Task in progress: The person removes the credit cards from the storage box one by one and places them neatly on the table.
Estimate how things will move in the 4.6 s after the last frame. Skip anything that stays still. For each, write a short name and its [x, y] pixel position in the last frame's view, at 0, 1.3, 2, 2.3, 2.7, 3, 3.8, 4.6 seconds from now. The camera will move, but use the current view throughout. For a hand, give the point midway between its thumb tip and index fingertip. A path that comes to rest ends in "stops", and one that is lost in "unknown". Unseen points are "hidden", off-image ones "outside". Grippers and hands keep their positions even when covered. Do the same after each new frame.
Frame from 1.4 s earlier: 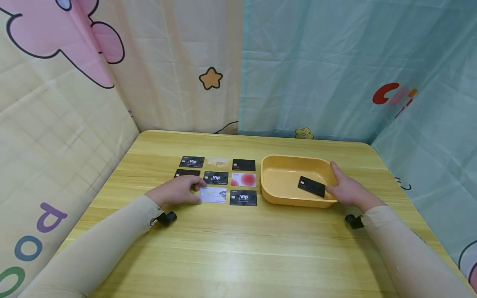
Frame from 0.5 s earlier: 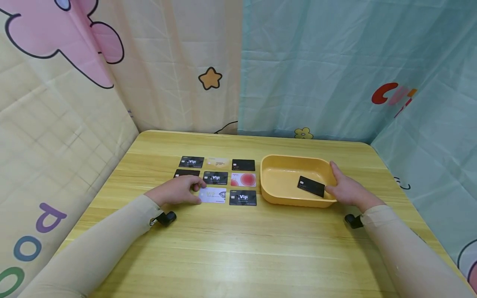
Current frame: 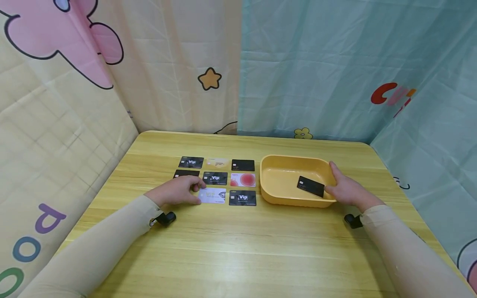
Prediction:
left hand: [201, 197] [203, 188] [258, 165] [276, 161] [290, 163] [290, 165] [304, 168] [301, 181]

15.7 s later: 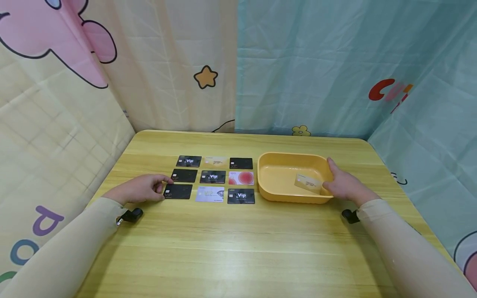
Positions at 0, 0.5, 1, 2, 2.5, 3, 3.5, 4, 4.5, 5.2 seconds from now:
left hand: [165, 193] [165, 193] [165, 192] [240, 152] [282, 147] [300, 155] [305, 161] [306, 172] [304, 177] [302, 178]

